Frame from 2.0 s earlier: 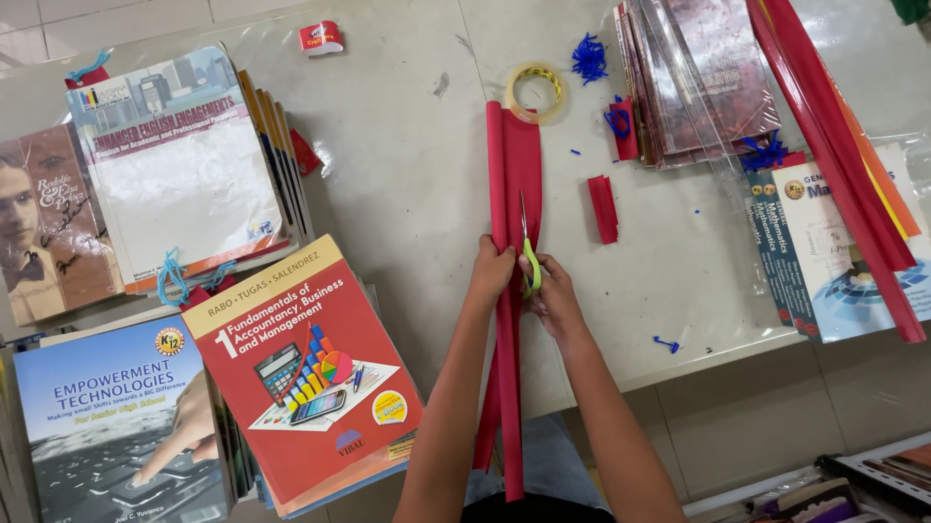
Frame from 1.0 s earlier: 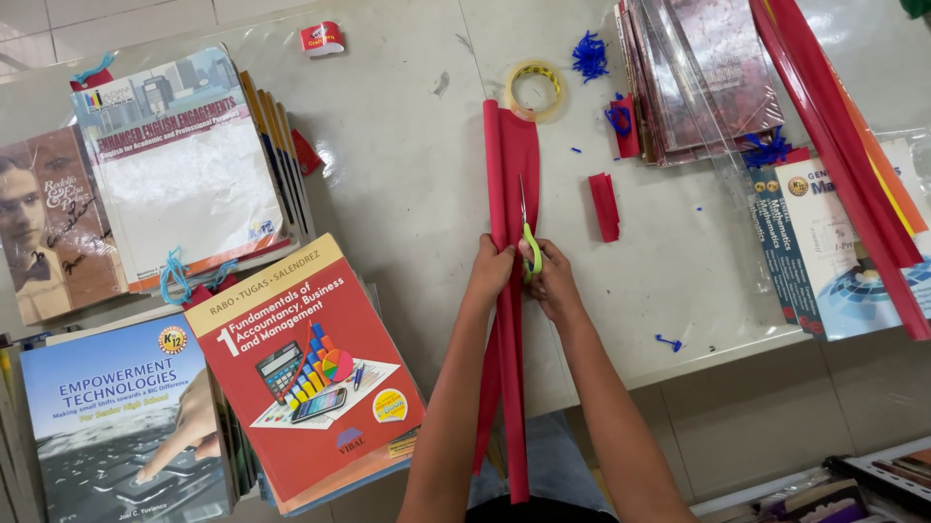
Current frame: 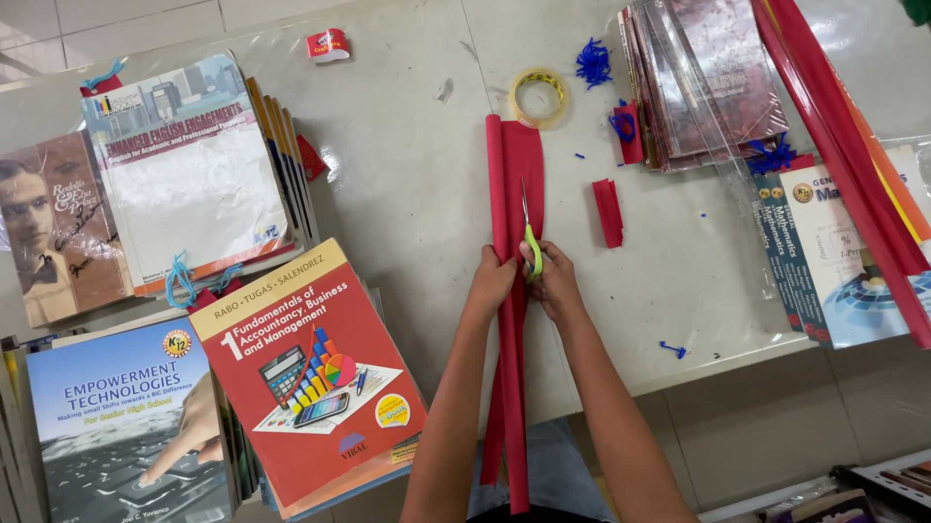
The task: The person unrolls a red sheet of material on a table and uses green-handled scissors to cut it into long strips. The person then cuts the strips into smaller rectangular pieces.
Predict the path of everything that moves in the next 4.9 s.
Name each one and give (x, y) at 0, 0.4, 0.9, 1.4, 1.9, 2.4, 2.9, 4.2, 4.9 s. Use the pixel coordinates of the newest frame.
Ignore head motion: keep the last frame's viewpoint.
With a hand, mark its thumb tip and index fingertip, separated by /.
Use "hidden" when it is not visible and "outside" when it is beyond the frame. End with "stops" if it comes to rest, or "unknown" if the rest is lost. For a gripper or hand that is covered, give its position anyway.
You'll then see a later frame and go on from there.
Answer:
green-handled scissors: (529, 237) (530, 216) (524, 198) (527, 171) (519, 161) (514, 154) (525, 162) (468, 216) (474, 219)
roll of red paper: (506, 308) (507, 309) (505, 306) (508, 305) (505, 307) (501, 306) (474, 231) (465, 298) (465, 298)
long red paper strip: hidden hidden hidden hidden hidden (527, 299) (527, 299) (527, 299) (525, 257)
left hand: (512, 259)/(504, 252) (513, 258)/(503, 249) (510, 259)/(500, 254) (513, 261)/(503, 257) (510, 262)/(500, 257) (507, 265)/(499, 259) (498, 227)/(465, 217) (477, 252)/(462, 222) (523, 242)/(505, 232)
right hand: (523, 243)/(521, 247) (523, 222)/(524, 225) (517, 203)/(519, 210) (517, 173)/(520, 181) (509, 164)/(514, 171) (504, 160)/(510, 166) (516, 178)/(522, 166) (499, 234)/(490, 218) (527, 241)/(538, 217)

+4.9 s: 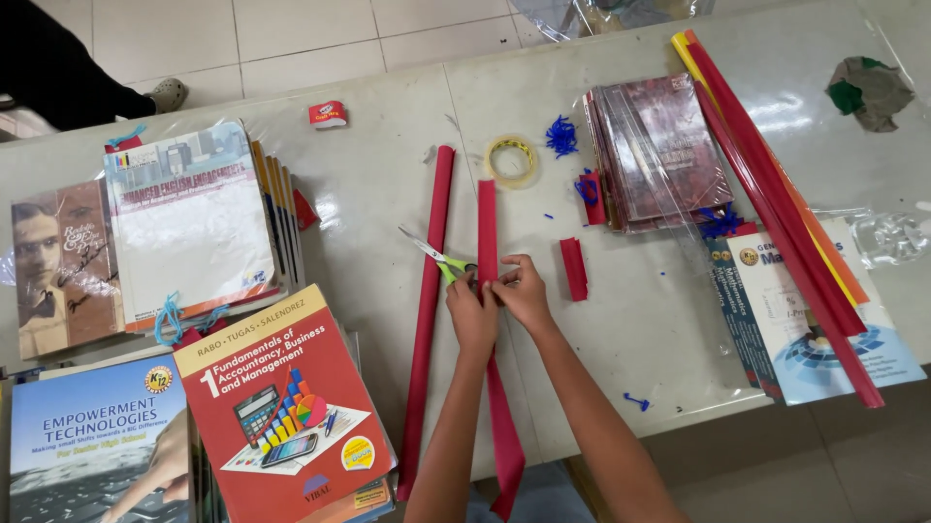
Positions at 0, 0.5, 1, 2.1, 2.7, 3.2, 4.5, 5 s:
green-handled scissors: (442, 260) (459, 259) (473, 272) (570, 297) (559, 303) (554, 311) (582, 284) (552, 312)
long red paper strip: (490, 298) (458, 311) (455, 293) (515, 251) (522, 272) (519, 276) (503, 261) (511, 274)
left hand: (487, 283)/(471, 273) (458, 263)/(454, 243) (461, 255)/(464, 257) (517, 260)/(489, 268) (520, 289)/(500, 283) (515, 293)/(500, 295) (496, 275)/(484, 284) (510, 282)/(495, 285)
right hand: (491, 282)/(503, 261) (479, 279)/(482, 267) (483, 293)/(492, 288) (572, 311)/(572, 334) (562, 321)/(566, 342) (554, 331)/(562, 345) (573, 301)/(567, 312) (548, 325)/(558, 350)

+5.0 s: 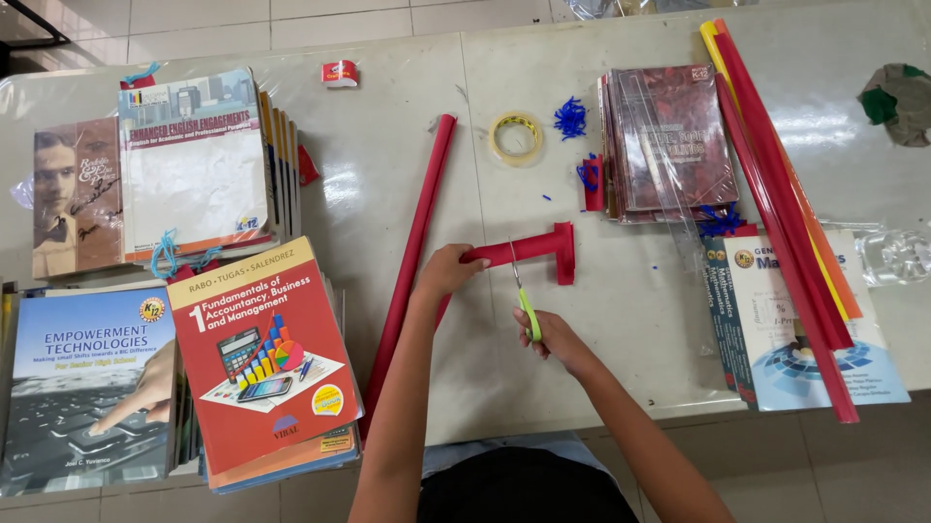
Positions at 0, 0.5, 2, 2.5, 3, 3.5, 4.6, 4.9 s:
green-handled scissors: (522, 296) (519, 299) (580, 228) (521, 297) (519, 292) (522, 302) (582, 234) (575, 255)
left hand: (487, 263)/(474, 265) (488, 268)/(474, 273) (478, 268)/(482, 281) (486, 248)/(481, 258) (488, 261)/(484, 273) (488, 270)/(484, 280) (486, 273)/(485, 287) (482, 260)/(479, 271)
right hand: (517, 309)/(526, 336) (511, 317)/(518, 336) (556, 248)/(560, 260) (513, 316)/(520, 334) (512, 311)/(522, 329) (513, 325)/(525, 338) (557, 259)/(564, 260) (554, 273)/(555, 288)

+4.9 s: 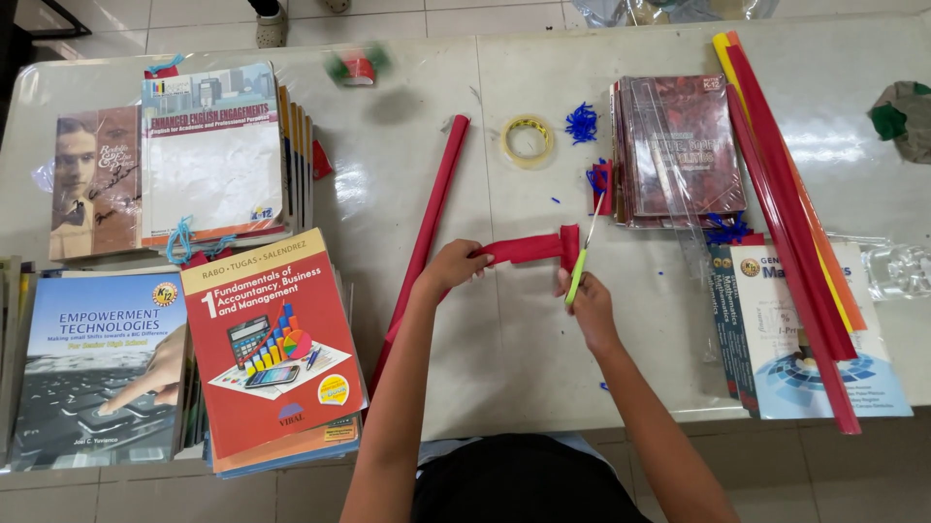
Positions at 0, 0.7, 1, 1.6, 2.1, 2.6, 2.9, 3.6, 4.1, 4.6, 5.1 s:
green-handled scissors: (583, 254) (528, 292) (526, 292) (528, 300) (532, 299) (557, 255) (589, 250) (529, 298) (532, 297) (536, 302) (559, 252)
long red paper strip: (502, 251) (506, 250) (506, 251) (505, 262) (502, 263) (512, 279) (512, 270) (514, 251) (513, 256) (503, 262) (506, 280)
left hand: (490, 256)/(487, 267) (503, 258)/(494, 262) (505, 261)/(494, 266) (508, 273)/(496, 279) (506, 273)/(495, 280) (508, 277)/(507, 286) (498, 268)/(490, 278) (508, 254)/(497, 257) (512, 260)/(499, 267) (510, 265)/(496, 275) (511, 275)/(508, 281)
right hand: (561, 272)/(561, 287) (520, 306)/(529, 329) (519, 310)/(528, 332) (519, 319)/(528, 335) (521, 319)/(525, 331) (533, 278)/(541, 274) (559, 272)/(568, 275) (520, 315)/(527, 336) (522, 322)/(531, 336) (525, 326)/(532, 339) (535, 277)/(543, 274)

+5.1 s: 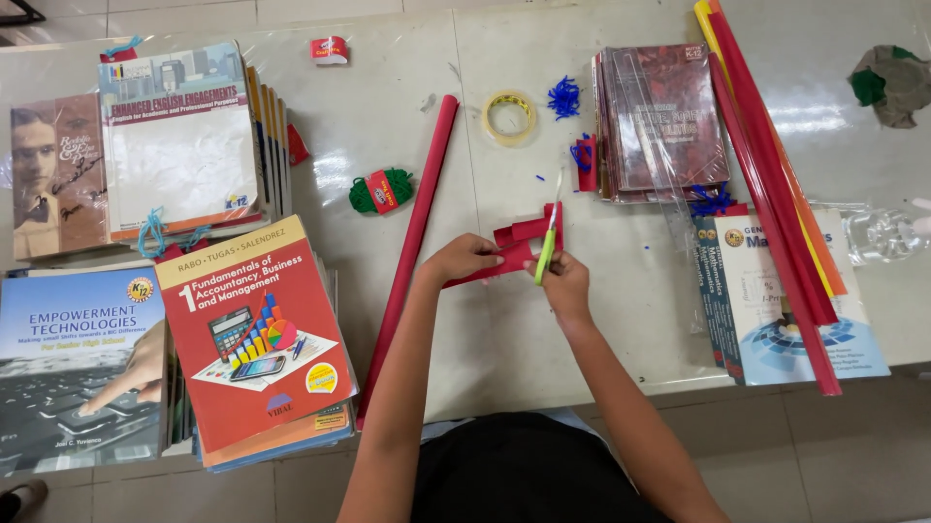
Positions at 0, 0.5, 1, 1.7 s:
green-handled scissors: (550, 235) (560, 264) (511, 278) (511, 281)
long red paper strip: (498, 266) (510, 230) (502, 235) (494, 236)
left hand: (502, 261)/(500, 266) (485, 233)/(479, 242) (497, 237)/(477, 238) (498, 244)/(478, 244)
right hand: (527, 262)/(535, 259) (542, 279)/(537, 291) (502, 294)/(502, 312) (498, 301)/(507, 316)

